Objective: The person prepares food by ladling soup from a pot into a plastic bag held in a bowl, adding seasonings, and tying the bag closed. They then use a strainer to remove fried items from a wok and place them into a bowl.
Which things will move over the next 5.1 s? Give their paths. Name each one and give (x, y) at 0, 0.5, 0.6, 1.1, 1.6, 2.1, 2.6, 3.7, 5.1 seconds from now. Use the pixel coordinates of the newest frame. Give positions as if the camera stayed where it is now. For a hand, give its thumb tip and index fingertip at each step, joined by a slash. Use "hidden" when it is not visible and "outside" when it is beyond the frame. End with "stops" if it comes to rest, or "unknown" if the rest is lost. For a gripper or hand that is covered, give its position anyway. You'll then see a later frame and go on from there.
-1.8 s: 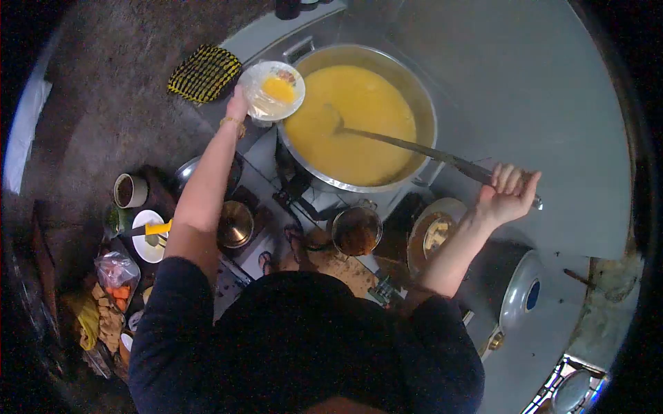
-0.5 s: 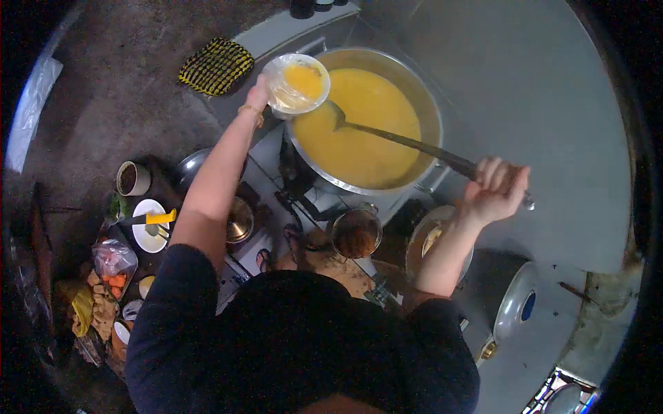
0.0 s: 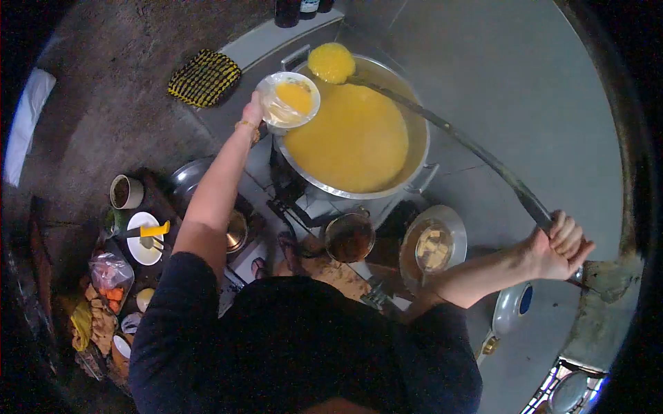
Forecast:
long metal ladle: (456, 132) (454, 126) (443, 115) (286, 169) hidden hidden hidden hidden hidden
white bowl with floral print: (288, 100) (296, 106) (287, 114) (191, 254) (177, 295) stops
clear plastic bag of yellow soup: (290, 99) (302, 104) (296, 110) (203, 241) (189, 283) stops
left hand: (256, 86)/(266, 102) (263, 96)/(276, 105) (251, 107)/(267, 111) (172, 256)/(181, 252) (163, 299)/(170, 298) (208, 344)/(210, 342) (174, 317)/(177, 315) (170, 307)/(172, 304) (172, 307)/(169, 301)
right hand: (593, 243)/(566, 257) (596, 257)/(576, 266) (594, 239)/(576, 249) (284, 152)/(306, 153) (146, 224)/(143, 213) (101, 217)/(100, 217) (105, 221)/(106, 220) (115, 222)/(110, 223) (122, 226)/(117, 226)

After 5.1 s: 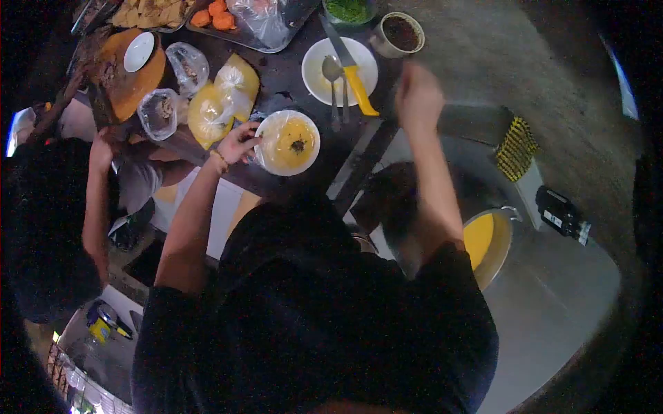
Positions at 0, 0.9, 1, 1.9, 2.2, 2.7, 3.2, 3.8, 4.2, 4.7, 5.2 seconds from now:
clear plastic bag of yellow soup: (289, 143) (275, 161) (275, 159) (279, 140) (280, 138) (279, 142) (282, 142) (262, 123) (278, 120) (270, 121) (276, 129)
left hand: (260, 137)/(261, 125) (239, 165)/(241, 150) (239, 166)/(240, 153) (246, 145)/(246, 133) (267, 157)/(255, 134) (260, 137)/(258, 126) (268, 136)/(265, 132) (286, 143)/(278, 120) (275, 136)/(283, 129) (270, 153)/(276, 146) (246, 138)/(269, 136)
right hand: (401, 79)/(401, 68) (275, 120)/(274, 123) (282, 121)/(281, 122) (305, 127)/(306, 126) (295, 118)/(298, 115) (281, 135)/(290, 108) (299, 147)/(304, 122) (270, 150)/(254, 137) (278, 125)/(269, 113) (262, 119)/(271, 115) (267, 148)/(268, 159)

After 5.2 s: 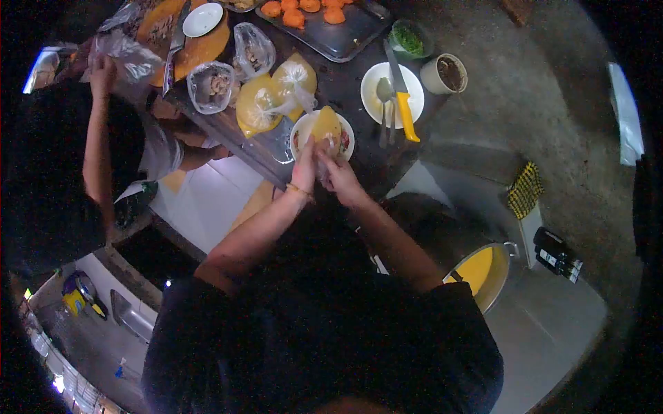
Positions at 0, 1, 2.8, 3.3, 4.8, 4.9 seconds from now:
clear plastic bag of yellow soup: (326, 135) (319, 101) hidden hidden (334, 111) (334, 111)
left hand: (306, 133)/(326, 138) (302, 74)/(329, 87) unknown
right hand: (325, 148)/(321, 159) (337, 111)/(337, 95) unknown

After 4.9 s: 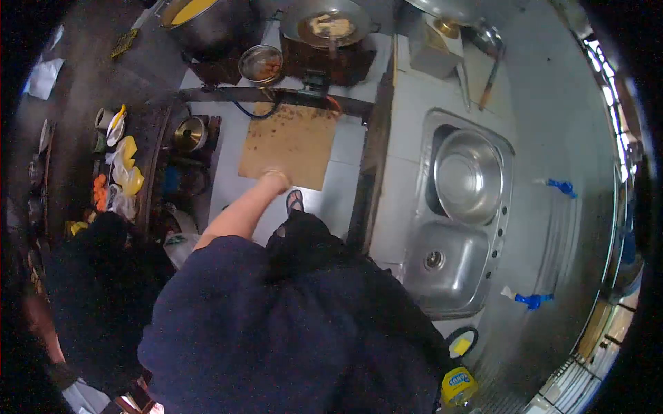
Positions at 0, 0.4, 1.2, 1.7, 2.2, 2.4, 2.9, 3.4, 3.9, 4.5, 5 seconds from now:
white bowl with floral print: hidden (330, 131) (148, 133) stops
wire strainer with wooden handle: (331, 43) (331, 43) (331, 43) (333, 10) (340, 12) (339, 6) (344, 1) (350, 14) outside (88, 156) (81, 173)
fried spring roll pieces: (331, 25) (331, 25) (331, 25) outside outside outside outside outside outside (79, 159) (100, 185)

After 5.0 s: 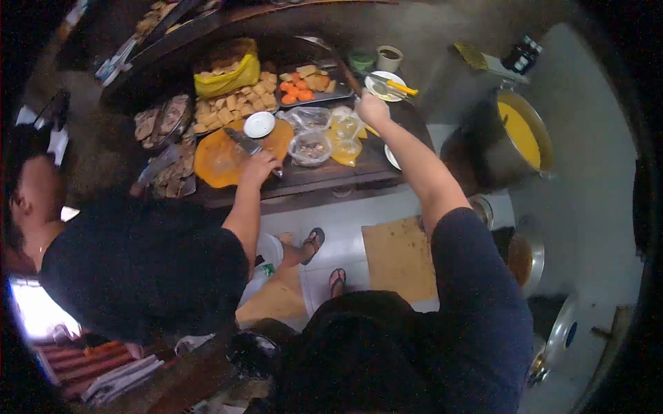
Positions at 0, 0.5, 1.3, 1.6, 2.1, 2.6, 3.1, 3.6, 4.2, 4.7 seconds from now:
wire strainer with wooden handle: (340, 64) (495, 125) (530, 287) (522, 281) hidden hidden hidden hidden hidden hidden
empty clear plastic bag: hidden hidden hidden hidden hidden hidden hidden outside outside (462, 62)
left hand: (271, 164)/(276, 163) (291, 161)/(285, 158) (374, 264)/(369, 263) (381, 239)/(375, 241) (391, 184)/(384, 190) (403, 103)/(395, 103) (377, 117)/(372, 121) (385, 80)/(383, 86) (444, 65)/(438, 69) (477, 80)/(460, 53)
right hand: (363, 98)/(367, 94) (504, 220)/(514, 203) (504, 314)/(508, 313) (498, 296)/(503, 297) (479, 59)/(488, 48) outside outside outside outside (470, 79)/(468, 81)

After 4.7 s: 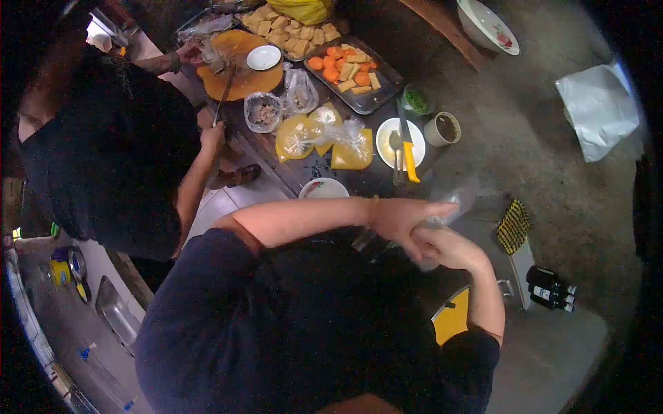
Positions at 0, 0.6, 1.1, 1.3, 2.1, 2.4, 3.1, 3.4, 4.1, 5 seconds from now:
white bowl with floral print: (323, 190) (323, 190) (323, 190) (323, 190) (323, 190) (323, 190) (323, 190) (333, 211) (402, 211) (387, 183)
empty clear plastic bag: (445, 215) (377, 197) (362, 177) (358, 164) (390, 152) (389, 146) (365, 144) (372, 157) (423, 196) (406, 179)
left hand: (422, 251)/(457, 205) (351, 173)/(350, 168) (344, 169)/(348, 154) (325, 172)/(338, 156) (366, 134)/(364, 138) (376, 140)/(368, 140) (331, 134)/(355, 120) (346, 149)/(377, 124) (361, 244)/(386, 243) (371, 185)/(377, 180)
right hand: (427, 240)/(422, 238) (459, 181)/(458, 166) (377, 150)/(380, 153) (389, 141)/(388, 149) (390, 163)/(393, 159) (363, 152)/(363, 152) (372, 183)/(388, 185) (350, 223)/(357, 221) (401, 233)/(400, 227) (380, 199)/(392, 202)

